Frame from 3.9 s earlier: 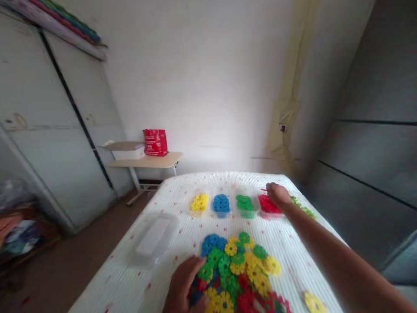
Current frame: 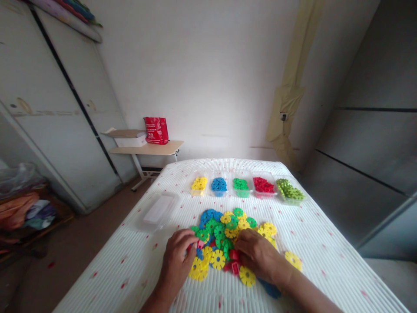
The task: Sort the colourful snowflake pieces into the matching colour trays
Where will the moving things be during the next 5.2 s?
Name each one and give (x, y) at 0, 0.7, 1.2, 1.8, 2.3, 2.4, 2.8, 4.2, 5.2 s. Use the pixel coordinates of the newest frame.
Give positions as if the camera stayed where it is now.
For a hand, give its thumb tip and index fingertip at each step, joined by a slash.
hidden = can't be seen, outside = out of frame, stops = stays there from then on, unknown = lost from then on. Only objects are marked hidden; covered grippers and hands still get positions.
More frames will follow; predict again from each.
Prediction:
bunch of small red connectors: (235, 256) (237, 260) (237, 259) (242, 252) (246, 245) (246, 243) (268, 186) hidden hidden
right hand: (241, 255)/(240, 259) (238, 256)/(239, 260) (237, 255)/(235, 257) (246, 252)/(241, 254) (253, 247)/(244, 244) (254, 246)/(244, 243) (270, 190)/(265, 186) (272, 173)/(268, 170) (281, 215)/(278, 215)

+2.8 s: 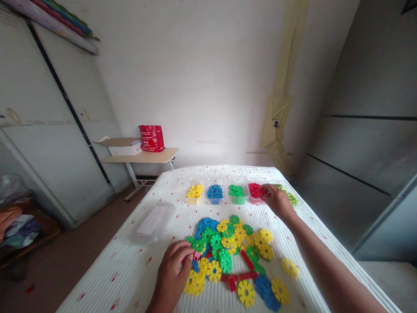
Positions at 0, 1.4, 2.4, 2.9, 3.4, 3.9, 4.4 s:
red plastic rod: (247, 260) (247, 260) (247, 260) (247, 260) (247, 260) (247, 260) (240, 255)
short red plastic rod: hidden hidden hidden hidden (214, 255) (215, 254) (221, 244)
left hand: (190, 254)/(195, 253) (189, 254)/(194, 254) (188, 256)/(195, 253) (207, 256)/(217, 253) (211, 260)/(215, 254) (208, 254)/(213, 255) (217, 247)/(220, 244)
right hand: (264, 196)/(259, 192) (266, 179)/(262, 176) (277, 221)/(273, 221) (273, 223)/(270, 225) (273, 223)/(270, 225) (263, 232)/(259, 235) (245, 255)/(243, 258)

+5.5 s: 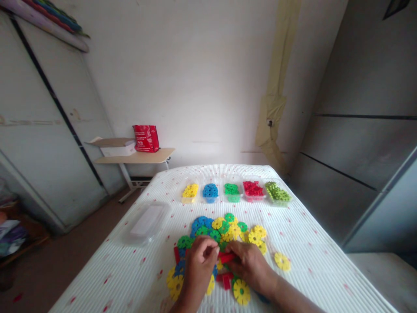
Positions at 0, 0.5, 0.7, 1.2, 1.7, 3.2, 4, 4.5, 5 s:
red plastic rod: (227, 258) (253, 187) hidden hidden hidden hidden hidden hidden hidden
small red connector: hidden hidden hidden (189, 254) (189, 254) (189, 254) (183, 243) (176, 239) (174, 236)
left hand: (216, 248)/(217, 251) (210, 244)/(212, 245) (205, 243)/(208, 243) (177, 233)/(178, 230) (177, 234)/(178, 230) (175, 233)/(176, 231) (184, 247)/(186, 244) (176, 236)/(176, 241) (173, 233)/(177, 235)
right hand: (231, 260)/(228, 259) (251, 191)/(252, 187) (251, 181)/(253, 176) (244, 265)/(241, 268) (240, 266)/(237, 270) (251, 180)/(253, 181) (256, 222)/(255, 221) stops

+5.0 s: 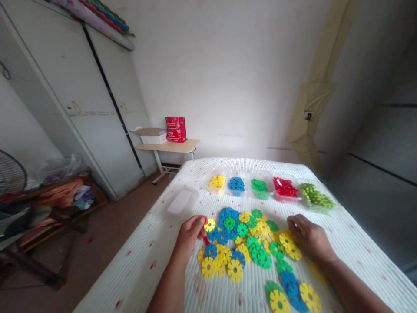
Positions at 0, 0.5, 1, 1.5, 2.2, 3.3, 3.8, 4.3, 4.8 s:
red plastic rod: (206, 240) hidden hidden hidden (212, 224) (297, 186) hidden hidden hidden
small red connector: (205, 221) (230, 231) (224, 227) hidden hidden (223, 237) (227, 234) (231, 242) hidden
small yellow snowflake piece: (210, 225) (237, 235) (243, 237) (263, 226) hidden hidden hidden hidden hidden
left hand: (205, 218)/(207, 220) (228, 229)/(232, 225) (227, 230)/(228, 224) (208, 233)/(204, 238) (212, 229)/(212, 233) (235, 232)/(234, 234) (220, 218)/(227, 213) (218, 220)/(229, 212) (208, 218)/(209, 212)
right hand: (290, 223)/(288, 224) (244, 239)/(239, 235) (247, 238)/(245, 240) (266, 226)/(261, 221) (264, 227)/(258, 227) (294, 185)/(296, 179) (242, 234)/(238, 230) (233, 242)/(232, 243) (272, 213)/(272, 216)

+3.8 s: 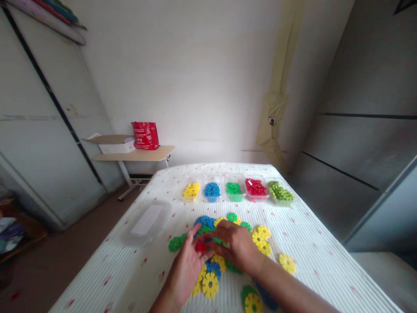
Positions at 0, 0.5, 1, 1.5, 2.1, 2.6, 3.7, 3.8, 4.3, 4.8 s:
small red connector: (200, 247) (204, 254) hidden hidden hidden hidden hidden hidden hidden hidden
pile of mixed snowflake pieces: (225, 256) (225, 256) (225, 256) (225, 256) (225, 256) (225, 256) (226, 259) (226, 260) (231, 261) (232, 260)
left hand: (192, 231)/(201, 223) (189, 234)/(202, 222) (179, 233)/(181, 225) (179, 232)/(179, 228) (181, 236)/(182, 232) (195, 246)/(192, 230) (187, 259)/(198, 252) (190, 260)/(201, 251) (201, 265)/(214, 255) (208, 238)/(215, 225)
right hand: (215, 244)/(211, 240) (207, 254)/(206, 255) (244, 214)/(244, 218) (263, 182)/(265, 176) (278, 213)/(276, 213) (275, 214)/(273, 216) (249, 250)/(248, 253) (254, 239)/(250, 240) (261, 228)/(257, 230) (253, 227)/(247, 227)

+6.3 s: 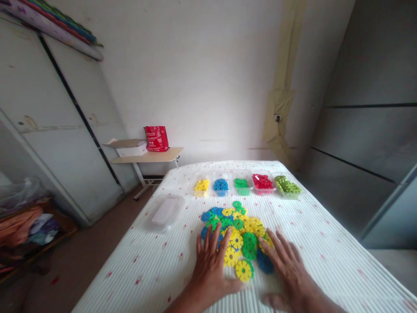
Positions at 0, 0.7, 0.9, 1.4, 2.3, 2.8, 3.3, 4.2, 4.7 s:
left hand: (238, 288)/(228, 232) (216, 216)/(219, 207) (217, 213)/(222, 212) (215, 207)/(214, 210) (213, 181)/(214, 179) (200, 214)/(204, 210) (200, 217)/(205, 213) stops
right hand: (266, 299)/(260, 242) (258, 205)/(258, 198) (259, 205)/(257, 200) (259, 205)/(256, 203) (259, 205)/(255, 207) (256, 207)/(250, 204) (243, 213)/(232, 200) (246, 214)/(241, 207) (246, 206)/(246, 207)

